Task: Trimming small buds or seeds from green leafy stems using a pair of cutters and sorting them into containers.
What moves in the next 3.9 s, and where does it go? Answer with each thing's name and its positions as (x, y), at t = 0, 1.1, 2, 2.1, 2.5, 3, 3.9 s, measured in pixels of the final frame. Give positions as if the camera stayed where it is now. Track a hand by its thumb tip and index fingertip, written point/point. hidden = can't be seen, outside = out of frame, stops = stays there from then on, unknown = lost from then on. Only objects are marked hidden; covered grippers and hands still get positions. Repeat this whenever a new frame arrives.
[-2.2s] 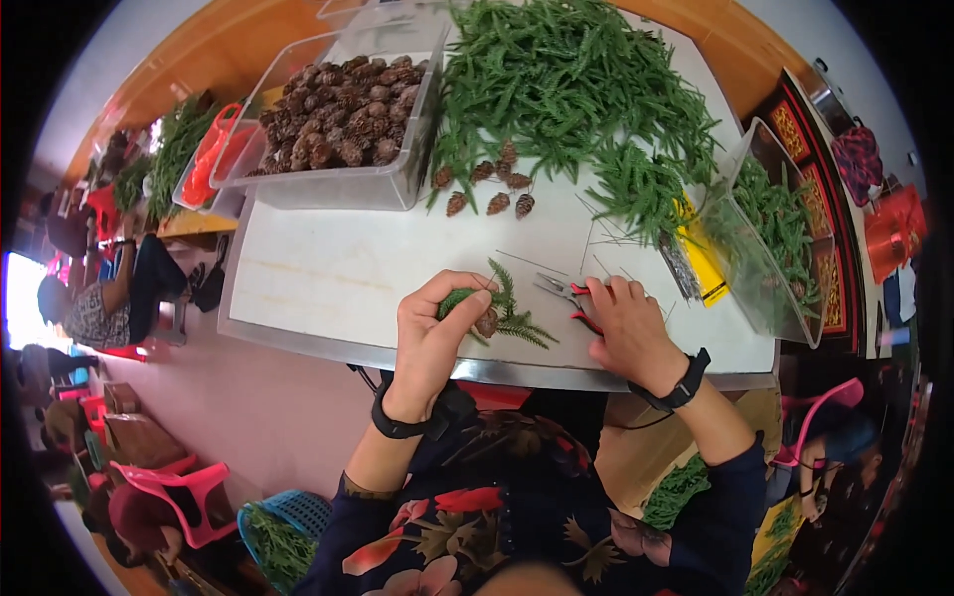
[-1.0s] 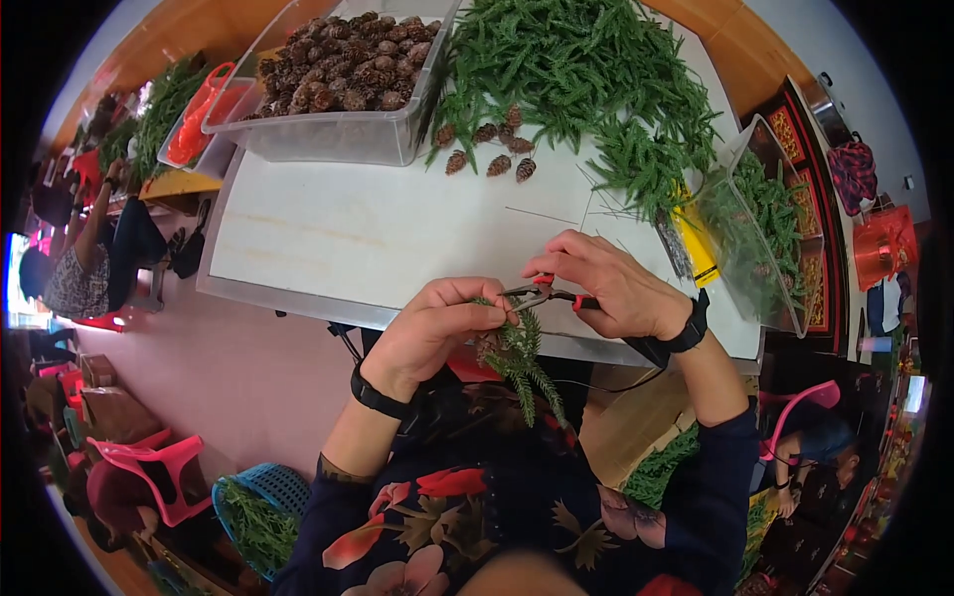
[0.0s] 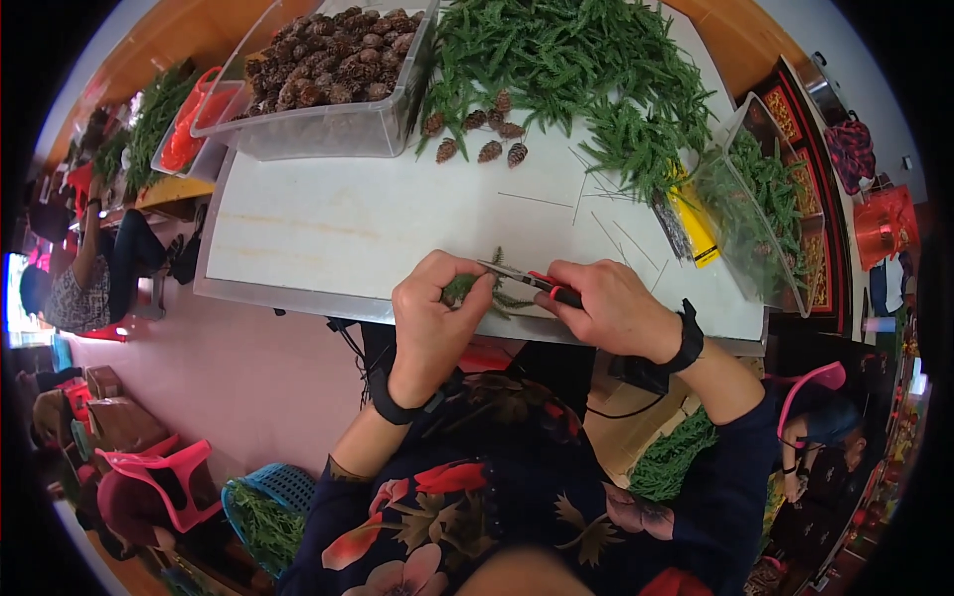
green sprig with pine cone: (480, 292) (488, 292) (483, 303) (489, 306) (492, 326) (490, 348) (474, 302)
left hand: (482, 278)/(481, 276) (486, 284)/(484, 277) (486, 295)/(495, 295) (485, 288)/(494, 289) (471, 287)/(483, 287) (477, 308)/(488, 304) (468, 280)/(475, 274)
right hand: (551, 308)/(555, 287) (555, 306)/(564, 286) (565, 312)/(567, 289) (557, 307)/(566, 284) (556, 295)/(559, 263) (567, 299)/(556, 261) (532, 311)/(554, 298)

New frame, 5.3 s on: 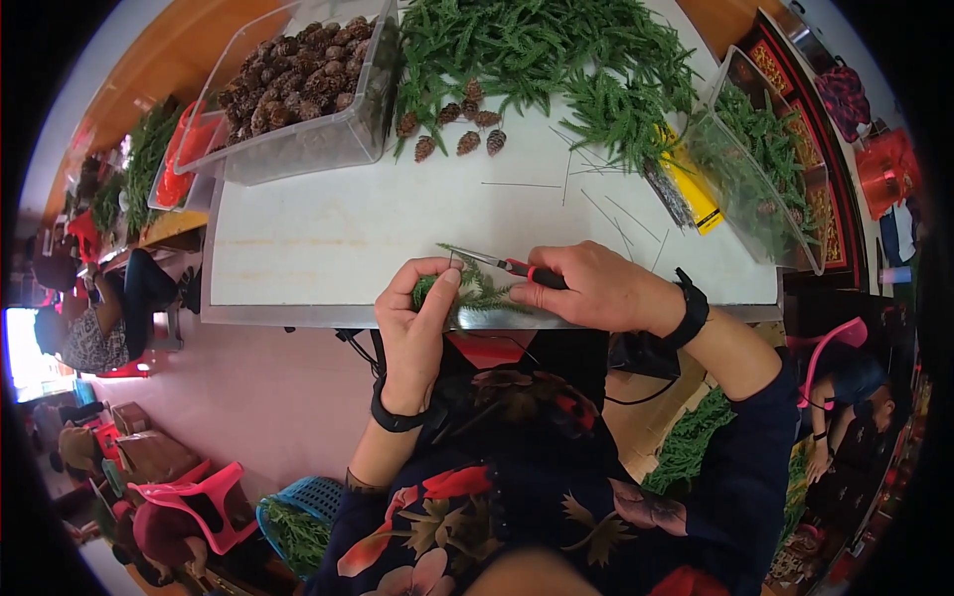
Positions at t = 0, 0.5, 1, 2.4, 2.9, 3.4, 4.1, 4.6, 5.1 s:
red-handled pliers: (513, 267) (512, 270) (514, 267) (530, 272) (525, 277) (522, 280) (519, 285) (524, 286) (527, 289)
green sprig with pine cone: (467, 288) (469, 289) (471, 286) (474, 285) (481, 291) (479, 295) (477, 297) (485, 310) (484, 304)
left hand: (451, 274)/(455, 265) (454, 272)/(457, 262) (454, 272)/(457, 262) (470, 287)/(463, 267) (472, 287)/(472, 271) (469, 286)/(470, 272) (467, 287)/(468, 277) (471, 296)/(475, 287) (477, 291)/(476, 278)
right hand: (517, 300)/(541, 285) (519, 304)/(546, 281) (522, 299)/(546, 273) (538, 309)/(551, 287) (536, 318)/(536, 294) (539, 330)/(525, 291) (533, 322)/(549, 300) (548, 318)/(549, 282) (541, 328)/(551, 302)

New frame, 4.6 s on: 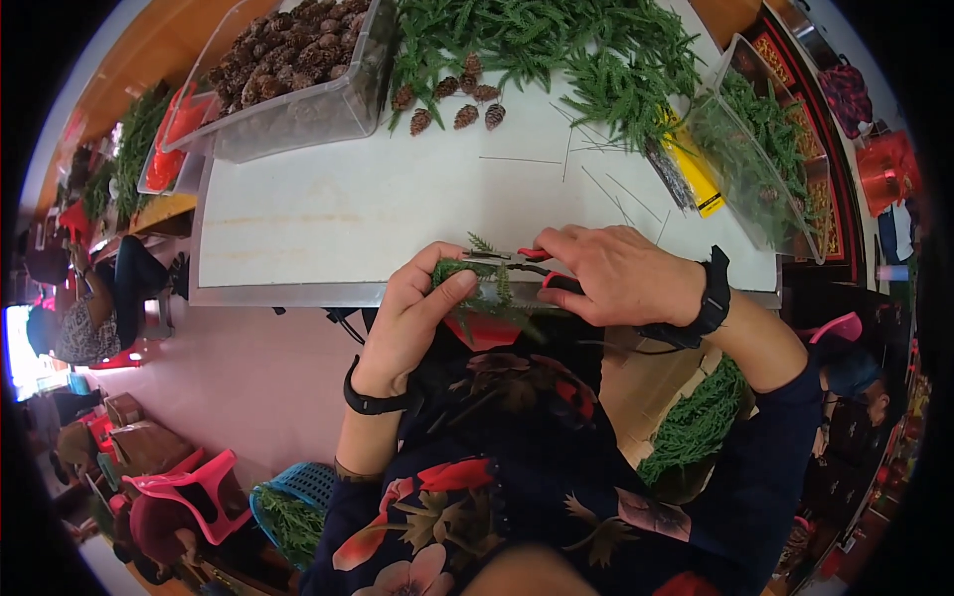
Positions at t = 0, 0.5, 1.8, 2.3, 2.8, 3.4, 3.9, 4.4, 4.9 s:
red-handled pliers: (522, 264) (525, 267) (522, 259) (523, 258) (523, 263) (522, 260) (529, 262) (532, 280) (540, 256)
green sprig with pine cone: (481, 288) (480, 282) (485, 277) (480, 275) (474, 274) (468, 270) (486, 286) (509, 330) (490, 286)
left hand: (468, 273)/(471, 265) (473, 268)/(472, 255) (481, 273)/(480, 257) (482, 276)/(475, 255) (488, 287)/(470, 261) (481, 279)/(418, 222) (488, 292)/(443, 218) (497, 318)/(492, 240) (502, 299)/(456, 224)
right hand: (547, 297)/(548, 259) (540, 306)/(549, 281) (541, 293)/(547, 260) (538, 298)/(547, 269) (540, 303)/(544, 261) (540, 293)/(556, 263) (550, 298)/(536, 257) (555, 303)/(535, 268) (549, 298)/(539, 269)

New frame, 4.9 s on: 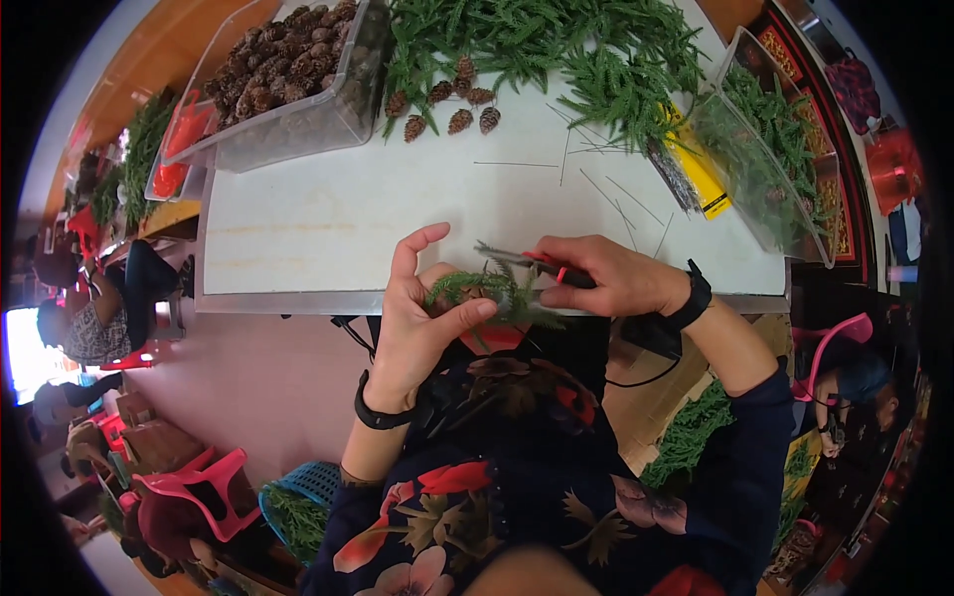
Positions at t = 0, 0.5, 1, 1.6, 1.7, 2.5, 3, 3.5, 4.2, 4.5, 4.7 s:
red-handled pliers: (537, 262) (522, 275) (512, 279) (485, 263) (484, 259) (522, 272) (859, 176) (814, 179) (658, 168) (640, 160) (631, 161)
green sprig with pine cone: (484, 294) (459, 273) (453, 279) (431, 273) (430, 270) (469, 268) (830, 129) hidden hidden hidden hidden
left hand: (495, 307)/(450, 231) (474, 288)/(409, 222) (470, 295)/(406, 231) (449, 289)/(391, 226) (446, 286)/(391, 224) (461, 277)/(448, 245) (371, 427)/(350, 330) (342, 486)/(307, 424) (313, 584)/(269, 586) outside outside
right hand: (546, 305)/(536, 275) (530, 308)/(540, 275) (522, 309)/(541, 276) (504, 300)/(530, 270) (504, 297)/(530, 270) (519, 303)/(550, 281) (841, 184)/(848, 203) (788, 191)/(796, 197) (639, 188)/(668, 164) (623, 181)/(646, 151) (612, 183)/(639, 154)

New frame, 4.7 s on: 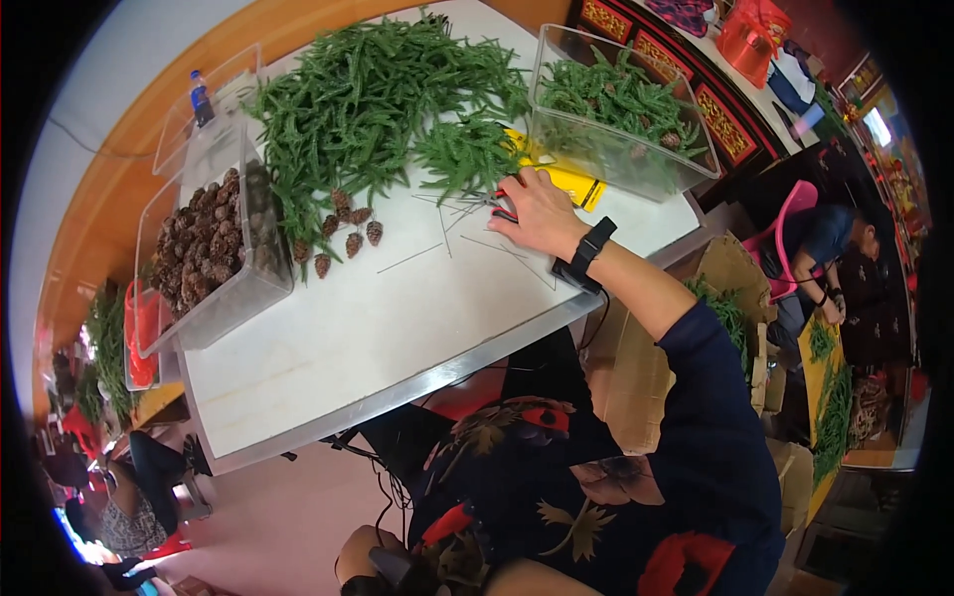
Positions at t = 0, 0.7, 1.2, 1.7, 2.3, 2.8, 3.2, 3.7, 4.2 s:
green sprig: hidden hidden hidden (451, 155) (377, 192) (363, 223) (369, 221) (408, 250) (396, 251)
small wired pine cone: (374, 232) (375, 220) (456, 252) (560, 297) (480, 195) (416, 201) (409, 222) (421, 210) (410, 211)
left hand: outside outside (442, 178)/(420, 162) (466, 158)/(441, 139) (345, 172)/(339, 174) (335, 228)/(325, 223) (329, 232)/(314, 211) (390, 244)/(388, 230) (383, 240)/(380, 233)
right hand: (495, 229)/(507, 191) (367, 231)/(388, 219) (363, 238)/(370, 228) (556, 308)/(546, 282) (475, 200)/(466, 199) (428, 201)/(413, 195) (415, 235)/(406, 229) (428, 220)/(418, 215) (419, 217)/(410, 220)

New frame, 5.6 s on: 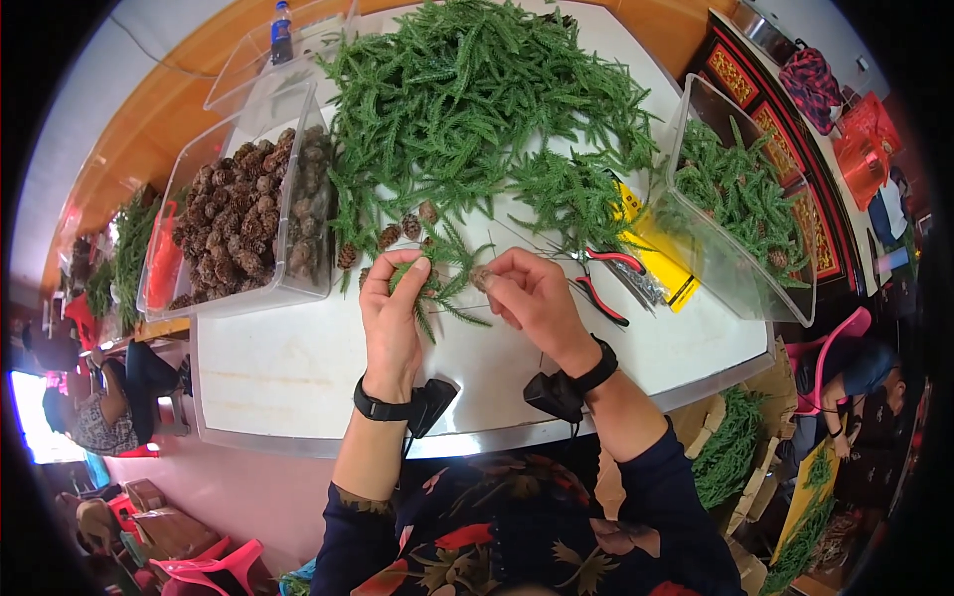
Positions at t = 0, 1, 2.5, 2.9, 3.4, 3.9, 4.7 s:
green sprig: (443, 277) (451, 277) (421, 344) (435, 380) (458, 409) (472, 419) (490, 410)
small wired pine cone: (481, 279) (482, 281) (443, 361) (468, 398) (489, 418) (500, 427) (515, 414)
left hand: (424, 264)/(421, 255) (431, 268)/(430, 260) (428, 355)/(423, 344) (458, 384)/(459, 377) (476, 395)/(480, 392) (493, 411)/(494, 409) (501, 407)/(502, 388)
right hand: (486, 278)/(486, 280) (494, 267)/(485, 299) (468, 353)/(470, 347) (466, 367)/(465, 356) (488, 392)/(485, 387) (498, 401)/(498, 397) (509, 383)/(517, 382)

